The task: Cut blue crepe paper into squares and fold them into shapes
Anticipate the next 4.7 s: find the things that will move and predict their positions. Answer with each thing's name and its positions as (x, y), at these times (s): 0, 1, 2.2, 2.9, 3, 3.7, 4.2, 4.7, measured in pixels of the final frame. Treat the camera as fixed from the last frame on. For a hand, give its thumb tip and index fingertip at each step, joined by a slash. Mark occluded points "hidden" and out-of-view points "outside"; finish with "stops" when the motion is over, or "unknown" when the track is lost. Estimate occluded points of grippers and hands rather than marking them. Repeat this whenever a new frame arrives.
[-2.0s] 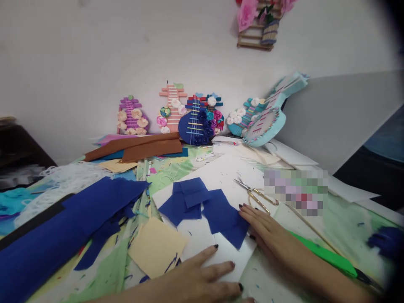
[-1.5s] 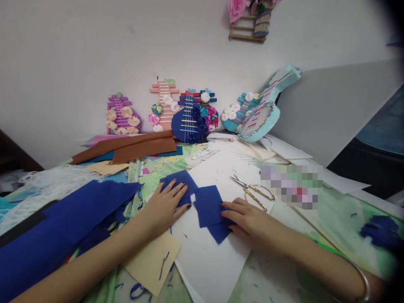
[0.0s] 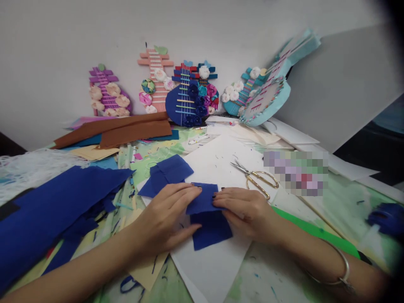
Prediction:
blue crepe paper square: (211, 231) (203, 213) (205, 216) (204, 221) (204, 220) (202, 216) stops
blue crepe paper square: (203, 199) (186, 189) stops
left hand: (194, 218)/(202, 194) (190, 232)/(200, 217) (196, 226)/(202, 233) (190, 238)/(193, 245) (191, 236)/(194, 244) (195, 225)/(200, 233) (194, 227)/(197, 234) (196, 225)/(199, 231)
right hand: (224, 209)/(212, 208) (223, 224)/(214, 227) (216, 221)/(209, 226) (226, 237)/(224, 243) (229, 234)/(223, 242) (213, 227)/(209, 234) (215, 224)/(206, 228) (210, 226)/(205, 224)

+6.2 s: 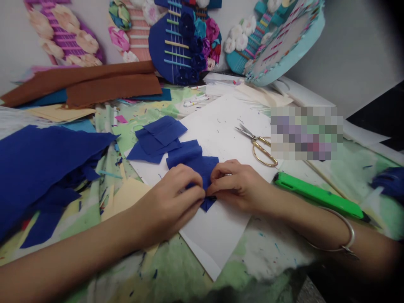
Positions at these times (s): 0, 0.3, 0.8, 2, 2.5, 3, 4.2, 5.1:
left hand: (200, 199)/(204, 199) (196, 223)/(205, 211) (206, 239)/(212, 208) (188, 209)/(203, 200) (193, 192)/(202, 186) (197, 194)/(205, 190) (196, 193)/(201, 185) (195, 191)/(199, 184)
right hand: (214, 191)/(206, 196) (213, 190)/(207, 195) (213, 193)/(214, 191) (224, 212)/(210, 216) (223, 217)/(209, 217) (223, 217)/(209, 217) (221, 219)/(203, 214) (217, 223)/(204, 216)

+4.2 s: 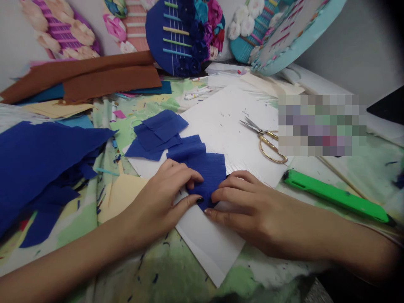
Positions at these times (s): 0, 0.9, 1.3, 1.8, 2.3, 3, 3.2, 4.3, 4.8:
pale yellow paper piece: (129, 205) (129, 205) (129, 204) (132, 196) (134, 198) stops
left hand: (198, 192)/(203, 184) (197, 190)/(202, 183) (181, 174)/(190, 173) (183, 215)/(203, 211) (177, 210)/(199, 210) (188, 220)/(200, 208) (196, 231)/(209, 212) (198, 242)/(212, 222) (196, 242)/(210, 227)
right hand: (225, 222)/(206, 215) (221, 226)/(207, 217) (220, 227)/(205, 217) (220, 227)/(210, 219) (217, 230)/(214, 222) (228, 209)/(214, 207) (224, 198)/(213, 188) (223, 203)/(219, 204) (221, 200)/(217, 198)

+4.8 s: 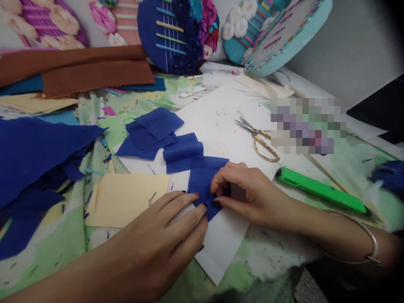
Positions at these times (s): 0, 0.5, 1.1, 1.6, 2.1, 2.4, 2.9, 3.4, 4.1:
left hand: (194, 241)/(208, 225) (197, 238)/(205, 226) (194, 237)/(213, 221) (190, 238)/(214, 226) (180, 240)/(210, 224) (178, 239)/(212, 229) (178, 240)/(212, 221) (180, 245)/(213, 231) (177, 252)/(204, 220)
right hand: (219, 198)/(214, 196) (218, 197)/(216, 197) (218, 198)/(217, 197) (216, 197)/(217, 195) (217, 198)/(218, 196) (217, 198)/(218, 196) (217, 198)/(217, 196) (216, 206)/(216, 198) (221, 200)/(217, 199)

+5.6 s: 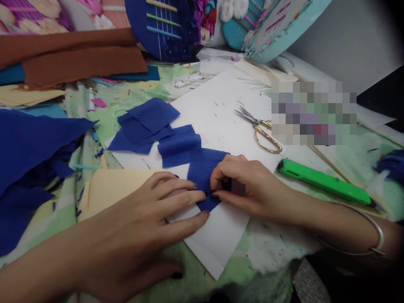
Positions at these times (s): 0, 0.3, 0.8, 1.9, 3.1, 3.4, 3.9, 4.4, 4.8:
blue crepe paper square: (204, 175) (205, 175) (208, 176) (209, 175) (205, 172) (204, 172) (203, 173) (202, 178) (204, 183)
left hand: (178, 246)/(210, 221) (176, 248)/(211, 222) (176, 260)/(211, 224) (174, 259)/(213, 221) (195, 249)/(207, 206) (188, 240)/(208, 209) (173, 235)/(200, 206) (162, 220)/(187, 200) (175, 217)/(196, 192)
right hand: (218, 192)/(216, 193) (222, 195)/(217, 191) (245, 189)/(222, 187) (237, 227)/(216, 207) (238, 242)/(221, 219) (238, 237)/(219, 216) (233, 237)/(216, 216) (233, 238)/(223, 217) (236, 182)/(232, 175)

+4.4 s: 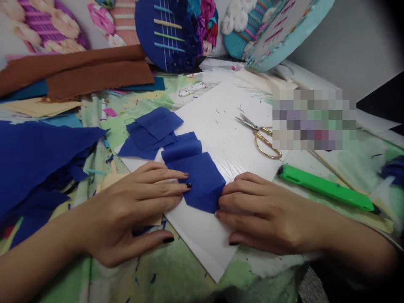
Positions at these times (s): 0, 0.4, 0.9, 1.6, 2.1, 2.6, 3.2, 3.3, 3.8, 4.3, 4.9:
blue crepe paper square: (181, 150) (181, 150) (177, 148) (163, 143) stops
pale yellow paper piece: (128, 198) (123, 198) (115, 198) (123, 203) stops
left hand: (166, 223)/(189, 204) (178, 220)/(197, 196) (188, 197)/(186, 172) (188, 215)/(204, 216) (191, 202)/(206, 204) (199, 196)/(205, 192) (198, 193)/(204, 189) (198, 193)/(204, 190) (199, 193)/(202, 194) (197, 205)/(206, 208) (181, 226)/(204, 225)
right hand: (233, 241)/(223, 221) (236, 187)/(232, 180) (215, 201)/(209, 199) (230, 203)/(219, 209) (219, 193)/(207, 197) (215, 196)/(209, 193) (213, 197)/(211, 195) (213, 196)/(211, 195) (213, 195)/(209, 196) (213, 195)/(205, 200) (213, 195)/(204, 199)

